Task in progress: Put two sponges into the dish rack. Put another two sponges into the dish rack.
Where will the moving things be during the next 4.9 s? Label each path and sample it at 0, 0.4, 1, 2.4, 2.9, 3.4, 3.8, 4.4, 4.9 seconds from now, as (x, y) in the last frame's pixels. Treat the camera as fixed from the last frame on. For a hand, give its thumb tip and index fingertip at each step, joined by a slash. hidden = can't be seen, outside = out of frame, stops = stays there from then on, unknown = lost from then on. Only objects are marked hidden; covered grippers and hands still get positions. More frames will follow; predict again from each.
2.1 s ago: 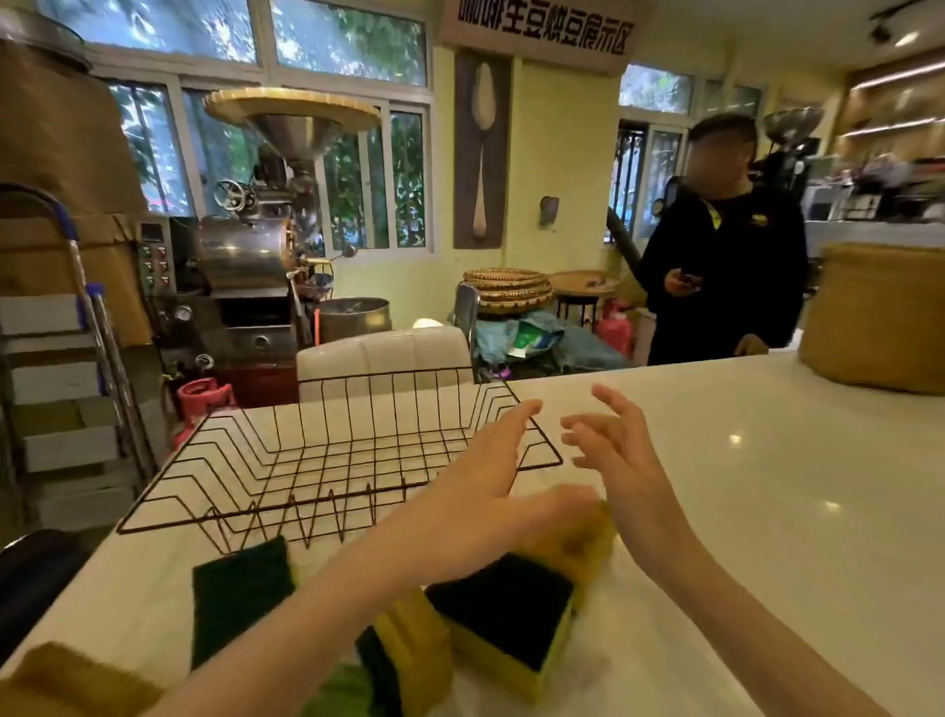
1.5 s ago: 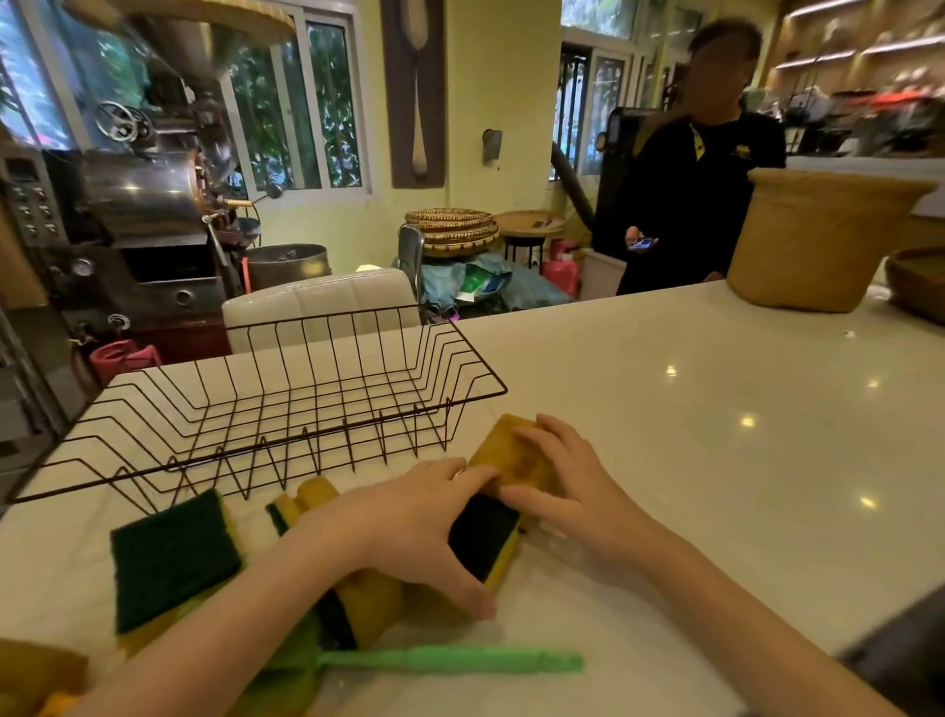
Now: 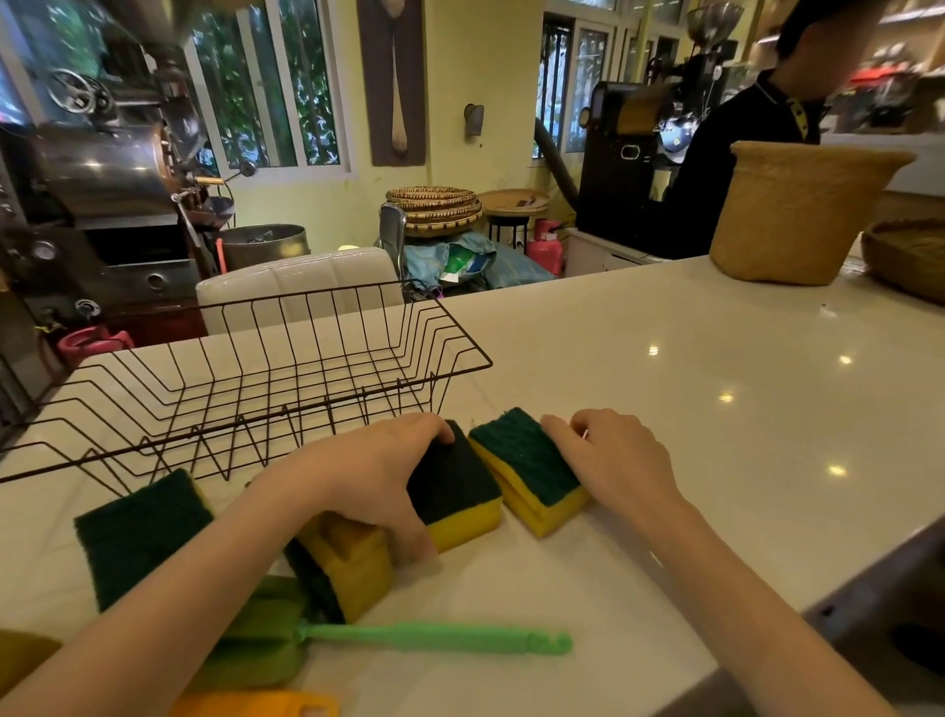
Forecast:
yellow sponge with dark green pad: (447, 492) (447, 495) (451, 488) (316, 358) (321, 358) (307, 359) stops
yellow sponge with green pad: (530, 470) (534, 483) (543, 460) (374, 332) (377, 346) (370, 351) stops
yellow sponge with green pad: (145, 538) (145, 538) (145, 538) (145, 538) (145, 538) (145, 538) (145, 538) (181, 547) (185, 544)
yellow sponge with green pad: (340, 562) (340, 562) (340, 562) (340, 562) (340, 562) (340, 562) (340, 562) (357, 522) (371, 487)
left hand: (445, 551)/(465, 435) (473, 521)/(468, 438) (471, 507)/(472, 430) (326, 371)/(334, 327) (333, 368)/(337, 330) (325, 347)/(329, 290) (244, 430)/(266, 343) (207, 544)/(218, 471) (204, 559)/(217, 476)
right hand: (544, 413)/(566, 454) (517, 458)/(501, 455) (558, 490)/(502, 438) (390, 354)/(360, 320) (382, 366)/(354, 331) (344, 352)/(308, 279) (249, 405)/(227, 314) (314, 613)/(221, 495) (331, 573)/(278, 445)

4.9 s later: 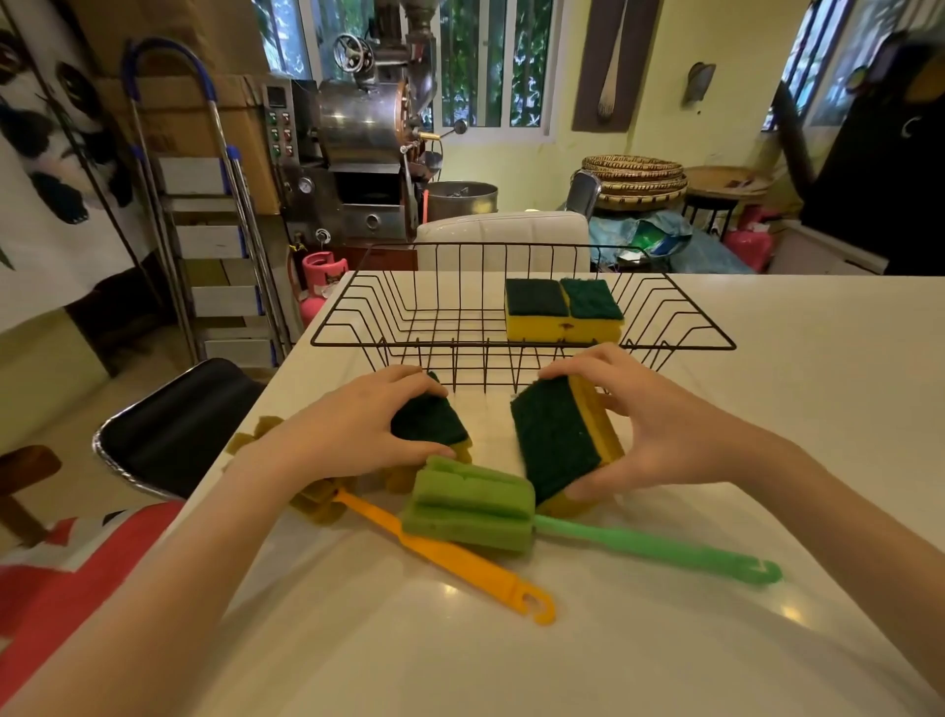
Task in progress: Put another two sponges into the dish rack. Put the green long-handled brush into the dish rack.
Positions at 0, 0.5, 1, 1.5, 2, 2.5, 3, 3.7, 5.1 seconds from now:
yellow sponge with green pad: (427, 435) (433, 433) (433, 435) (458, 344) (440, 276) (423, 316) (422, 315) (424, 317) (426, 303)
yellow sponge with green pad: (567, 439) (565, 434) (561, 438) (582, 355) (522, 251) (480, 283) (479, 306) (481, 316) (482, 302)
green long-handled sponge brush: (576, 532) (576, 532) (576, 532) (576, 532) (576, 532) (576, 532) (576, 532) (576, 532) (583, 468)
left hand: (453, 450)/(463, 387) (465, 482)/(472, 402) (453, 463)/(461, 408) (464, 339)/(487, 301) (449, 280)/(457, 243) (433, 318)/(445, 285) (433, 316)/(445, 286) (435, 318)/(447, 292) (544, 489)/(564, 400)
right hand: (564, 499)/(530, 374) (563, 479)/(567, 391) (562, 477)/(547, 407) (599, 373)/(571, 313) (526, 252)/(514, 213) (477, 294)/(471, 252) (470, 316)/(464, 277) (471, 325)/(465, 292) (626, 502)/(606, 458)

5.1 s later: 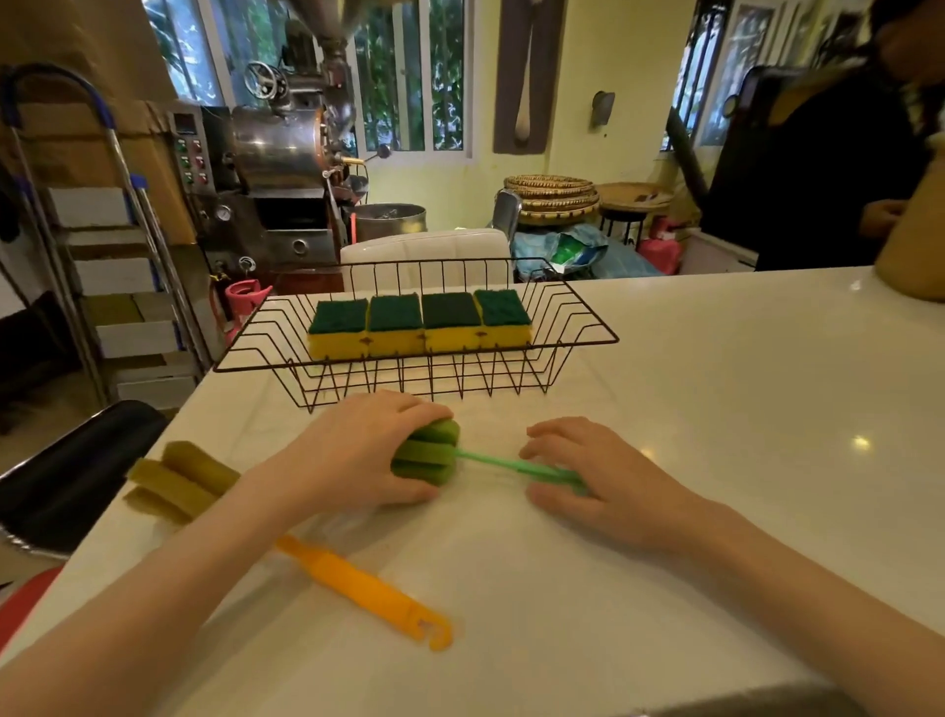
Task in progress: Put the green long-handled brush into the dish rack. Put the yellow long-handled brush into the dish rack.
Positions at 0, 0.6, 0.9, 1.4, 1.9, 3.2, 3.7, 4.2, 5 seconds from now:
green long-handled sponge brush: (480, 458) (476, 419) (454, 341) (403, 277) (387, 329) stops
yellow long-handled sponge brush: (295, 550) (295, 550) (295, 550) (295, 550) (295, 550) (295, 550) (295, 550) (283, 572) (340, 356)
left hand: (454, 485)/(470, 401) (436, 445)/(462, 379) (411, 374)/(435, 305) (359, 299)/(377, 247) (344, 351)/(359, 316) (309, 308)/(324, 262) (242, 426)/(233, 358) (247, 466)/(237, 414) (311, 273)/(278, 230)
right hand: (529, 487)/(514, 451) (535, 427)/(521, 425) (514, 349)/(503, 348) (454, 283)/(441, 273) (434, 322)/(420, 338) (348, 286)/(348, 203) (198, 576)/(198, 405) (244, 602)/(251, 508) (323, 382)/(313, 356)

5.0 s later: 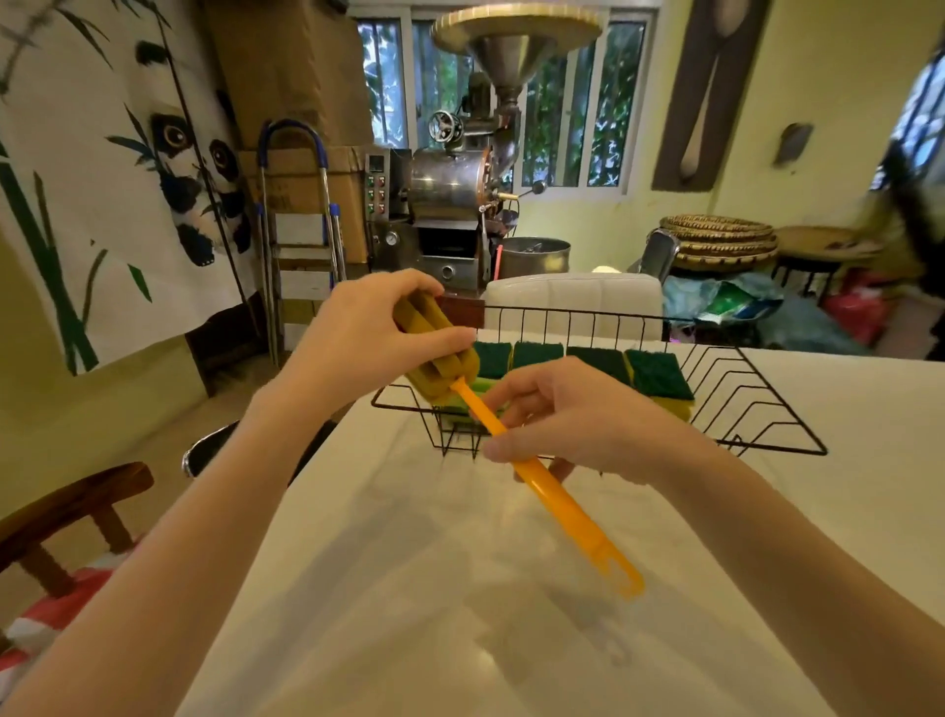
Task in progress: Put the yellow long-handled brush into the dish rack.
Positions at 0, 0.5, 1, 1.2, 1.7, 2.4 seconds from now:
yellow long-handled sponge brush: (495, 426) (592, 306) (635, 276) (630, 291) (593, 370) (599, 430)
left hand: (477, 332)/(452, 284) (582, 201)/(551, 158) (572, 346)/(596, 345) (557, 352)/(577, 351) (525, 390)/(543, 396) (551, 416)/(557, 428)
right hand: (472, 447)/(466, 415) (563, 317)/(567, 294) (592, 283)/(619, 264) (596, 286)/(602, 297) (658, 383)/(629, 293) (653, 450)/(637, 410)

